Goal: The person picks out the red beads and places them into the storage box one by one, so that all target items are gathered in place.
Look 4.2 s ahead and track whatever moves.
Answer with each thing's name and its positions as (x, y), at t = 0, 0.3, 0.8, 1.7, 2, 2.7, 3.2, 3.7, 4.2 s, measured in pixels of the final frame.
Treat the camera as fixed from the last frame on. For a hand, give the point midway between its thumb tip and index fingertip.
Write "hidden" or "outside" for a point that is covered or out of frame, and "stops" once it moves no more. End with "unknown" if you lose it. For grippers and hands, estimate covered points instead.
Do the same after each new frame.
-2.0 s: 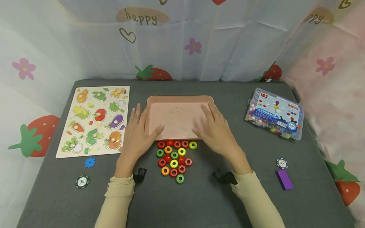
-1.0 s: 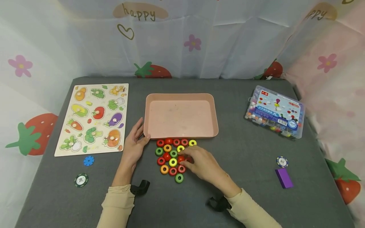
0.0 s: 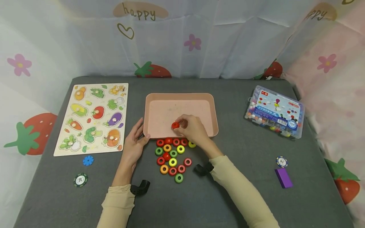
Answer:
red ring bead: (175, 126) (160, 131) stops
red ring bead: (188, 161) (188, 161) (188, 161) (185, 151) (184, 129) (168, 129) stops
right hand: (174, 126) (175, 127) (177, 140) (183, 150) (181, 130) (167, 129) (171, 128) (165, 153) (164, 155)

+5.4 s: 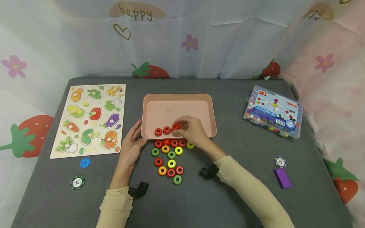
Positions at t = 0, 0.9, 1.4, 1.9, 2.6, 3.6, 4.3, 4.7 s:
red ring bead: (167, 142) (167, 142) (167, 142) (166, 142) (170, 147) (183, 128) (176, 127) (176, 127)
right hand: (172, 127) (172, 127) (167, 145) (166, 146) (167, 145) (180, 128) (178, 129) (181, 145)

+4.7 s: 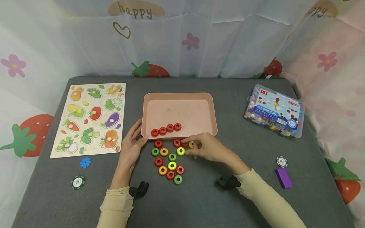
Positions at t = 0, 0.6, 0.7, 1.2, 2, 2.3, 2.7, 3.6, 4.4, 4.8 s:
red ring bead: (184, 143) (186, 147) (187, 149) (184, 143) (185, 126) stops
red ring bead: (158, 144) (158, 144) (158, 144) (158, 144) (158, 144) (158, 144) (158, 144) (160, 147) (159, 151) (164, 140)
right hand: (181, 145) (185, 147) (184, 148) (181, 143) (183, 123) (182, 123) (176, 125) (160, 145) (157, 149) (163, 139)

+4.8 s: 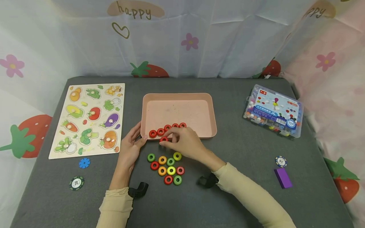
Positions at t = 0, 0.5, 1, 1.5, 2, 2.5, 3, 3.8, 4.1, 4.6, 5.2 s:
red ring bead: (164, 140) (188, 117) (180, 120) stops
red ring bead: (176, 143) (176, 143) (176, 143) (176, 143) (176, 144) (180, 148) (179, 143) (188, 120) stops
right hand: (162, 139) (183, 118) (177, 119) (180, 126) (176, 141) (177, 146) (177, 141) (185, 118) (185, 119) (182, 124) (180, 164)

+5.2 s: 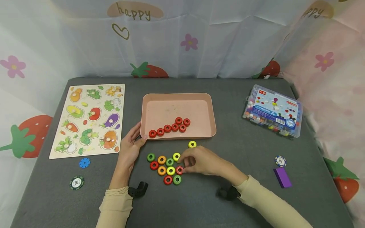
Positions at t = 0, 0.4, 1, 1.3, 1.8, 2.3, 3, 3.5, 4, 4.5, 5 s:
red ring bead: (180, 170) (180, 170) (193, 125) (193, 126) (183, 124) stops
red ring bead: (154, 165) (154, 165) (154, 165) (154, 165) (154, 165) (154, 165) (153, 168) (168, 140) (192, 119) (188, 122) (187, 122)
right hand: (179, 164) (178, 168) (189, 126) (190, 126) (185, 125) (165, 144) (153, 165) (165, 139) (187, 119) (185, 122) (167, 157)

